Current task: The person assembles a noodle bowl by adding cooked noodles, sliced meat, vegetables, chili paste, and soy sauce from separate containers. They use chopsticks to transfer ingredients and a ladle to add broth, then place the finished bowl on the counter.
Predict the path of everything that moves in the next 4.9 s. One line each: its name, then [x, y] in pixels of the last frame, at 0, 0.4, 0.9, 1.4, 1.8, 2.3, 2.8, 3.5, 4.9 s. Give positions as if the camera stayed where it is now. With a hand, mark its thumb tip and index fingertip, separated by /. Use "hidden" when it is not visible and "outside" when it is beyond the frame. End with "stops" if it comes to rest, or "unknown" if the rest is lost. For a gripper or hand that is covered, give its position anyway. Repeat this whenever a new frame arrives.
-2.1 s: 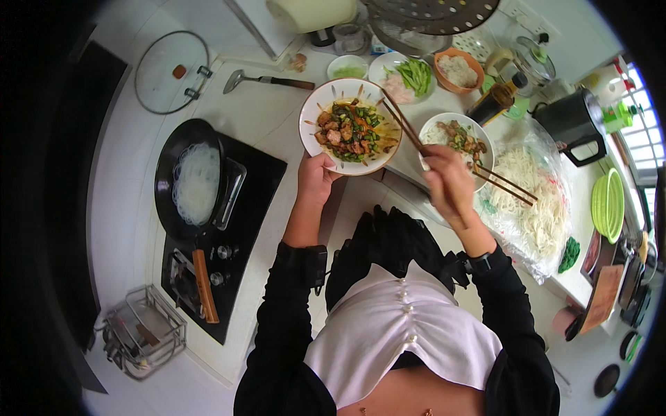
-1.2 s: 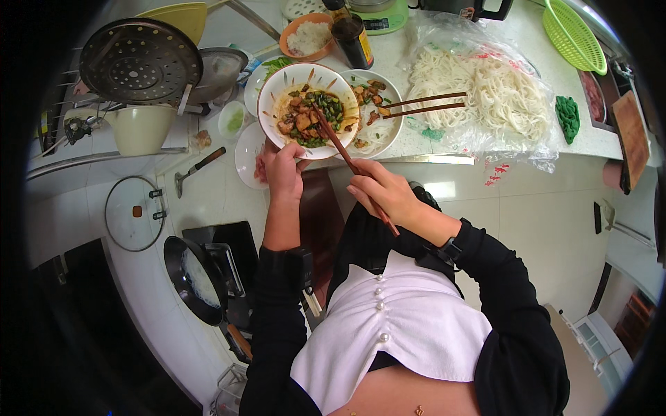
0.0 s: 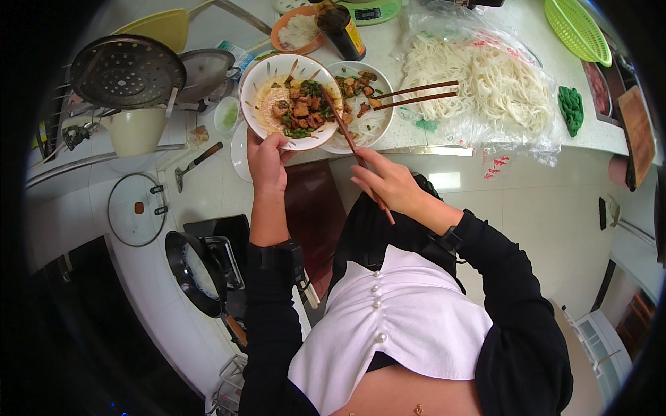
patterned bowl of stir-fried pork: [291, 102] [289, 104] [292, 100] [300, 93] [294, 110] [292, 107] [265, 119] [232, 168] [223, 161]
pair of brown wooden chopsticks: [358, 156] [350, 159] [349, 157] [357, 152] [355, 163] [326, 145] [263, 158] [216, 180] [202, 163]
left hand: [281, 137]/[264, 112] [280, 138]/[260, 113] [283, 135]/[260, 105] [287, 128]/[267, 97] [280, 144]/[266, 119] [278, 150]/[280, 121] [261, 161]/[264, 136] [239, 187]/[238, 181] [232, 172]/[225, 168]
right hand: [357, 181]/[360, 169] [352, 182]/[352, 173] [351, 182]/[350, 171] [360, 179]/[360, 167] [357, 189]/[357, 179] [348, 159]/[350, 147] [294, 147]/[292, 140] [241, 180]/[234, 178] [397, 106]/[410, 94]

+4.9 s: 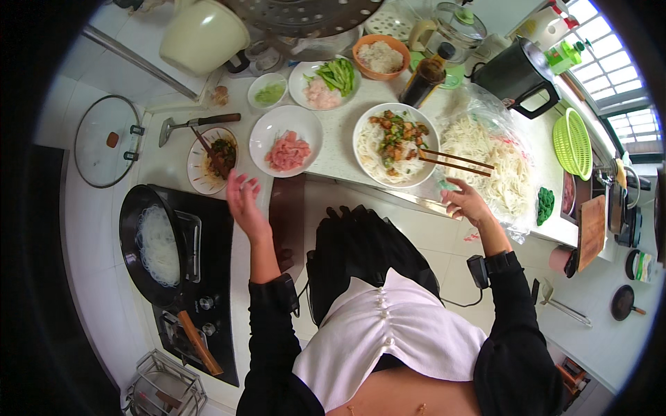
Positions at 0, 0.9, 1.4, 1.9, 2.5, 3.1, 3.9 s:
left hand: [245, 183]/[233, 172] [418, 153]/[418, 137] [548, 292]/[535, 296] [547, 364]/[556, 354] [544, 394]/[543, 394] outside outside
right hand: [442, 192]/[447, 181] [488, 205]/[481, 213] [517, 385]/[512, 379] outside outside outside unknown

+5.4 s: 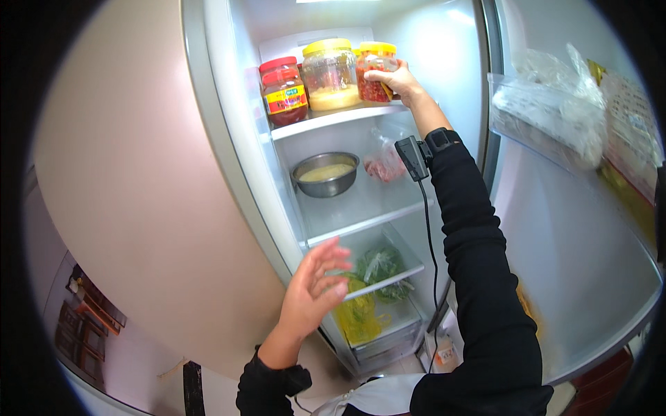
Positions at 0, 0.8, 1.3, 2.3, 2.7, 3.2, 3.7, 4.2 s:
beige refrigerator door: [578, 218] [547, 270] [470, 265] hidden hidden hidden hidden hidden
jar of red chili paste: [378, 76] outside outside [612, 381] hidden hidden hidden hidden
yellow jar lid: [378, 49] [365, 408] outside hidden hidden hidden hidden hidden
left hand: [347, 288]/[335, 238] [352, 402]/[379, 394] outside unknown
right hand: [363, 77]/[391, 62] [618, 329]/[617, 315] outside/[494, 401] unknown

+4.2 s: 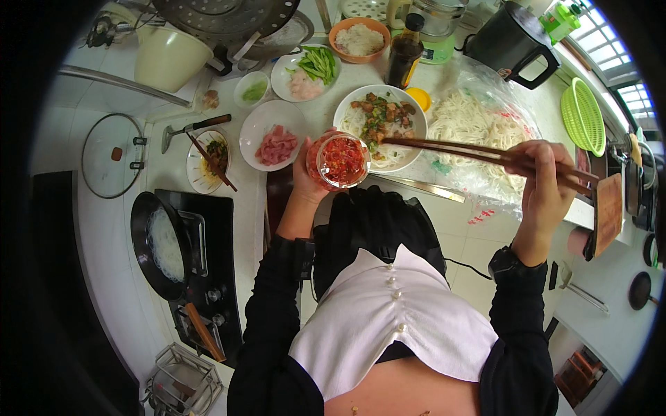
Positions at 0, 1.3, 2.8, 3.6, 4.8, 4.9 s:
pair of brown wooden chopsticks: [491, 158] [431, 144] [447, 126] [439, 138] hidden hidden
jar of red chili paste: [337, 161] [347, 157] [321, 149] [313, 162] [410, 159] [410, 164]
yellow jar lid: [416, 100] [416, 100] [416, 100] [416, 100] [452, 150] [449, 157]
left hand: [302, 138]/[335, 130] [313, 132]/[343, 126] [293, 138]/[314, 130] [289, 153]/[308, 141] [391, 128]/[414, 124] [396, 133]/[417, 127]
right hand: [540, 148]/[530, 150] [450, 121]/[444, 128] [469, 114]/[462, 117] [455, 153]/[447, 132] [457, 182]/[438, 128] [447, 191]/[428, 149]

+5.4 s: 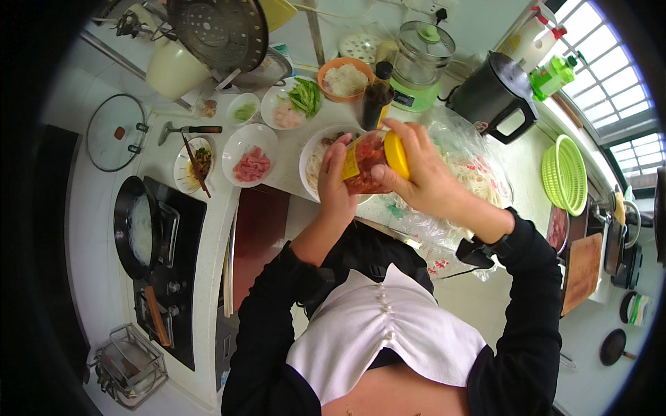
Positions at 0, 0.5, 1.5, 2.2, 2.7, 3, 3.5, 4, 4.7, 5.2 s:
pair of brown wooden chopsticks: [196, 165] [196, 165] [196, 165] [196, 165] [196, 165] [196, 165] [204, 164] [200, 137] stops
jar of red chili paste: [370, 162] [410, 135] [405, 121] stops
yellow jar lid: [396, 157] [439, 120] [413, 111] stops
dark soy sauce bottle: [377, 99] [377, 99] [382, 100] [269, 106] [203, 221] [201, 229] stops
left hand: [336, 147]/[348, 137] [373, 126]/[361, 107] [248, 207]/[247, 198] [299, 196]/[250, 126] [215, 243]/[188, 224] [216, 248]/[194, 234] [212, 242]/[195, 232] [208, 239]/[191, 228] stops
right hand: [377, 175]/[388, 120] [410, 151]/[411, 99] [383, 94]/[389, 85] [236, 100]/[254, 74] [155, 209]/[183, 192] [159, 211]/[167, 197] [213, 177]/[207, 176] [191, 140]/[194, 136] [195, 141]/[197, 139] [195, 142]/[198, 140]

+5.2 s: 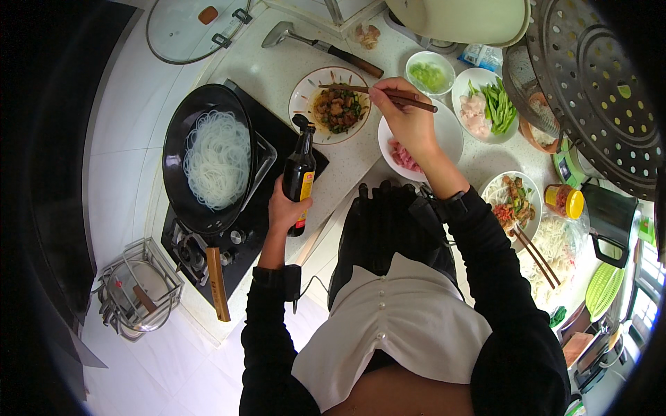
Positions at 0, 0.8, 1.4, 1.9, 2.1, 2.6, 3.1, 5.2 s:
pair of brown wooden chopsticks: [380, 95] [379, 95] [386, 101] [355, 172] [412, 187] [597, 265] [608, 179] [361, 113]
dark soy sauce bottle: [300, 176] [299, 176] [298, 171] [311, 179] [343, 171] [546, 183] [566, 175] [571, 202]
clear seasoning container: [442, 37] [442, 37] [442, 37] [442, 37] [442, 37] [442, 37] [442, 37] [310, 194]
left hand: [307, 200]/[286, 175] [307, 200]/[286, 174] [311, 194]/[286, 169] [346, 192]/[309, 163] [378, 199]/[341, 157] [529, 221]/[547, 175] [537, 177]/[536, 147] [311, 217]/[311, 217]
right hand: [373, 93]/[374, 91] [372, 93]/[374, 91] [380, 99]/[380, 96] [284, 215]/[314, 153] [350, 200]/[396, 160] [595, 254]/[586, 231] [592, 182]/[593, 176] [373, 141]/[359, 128]

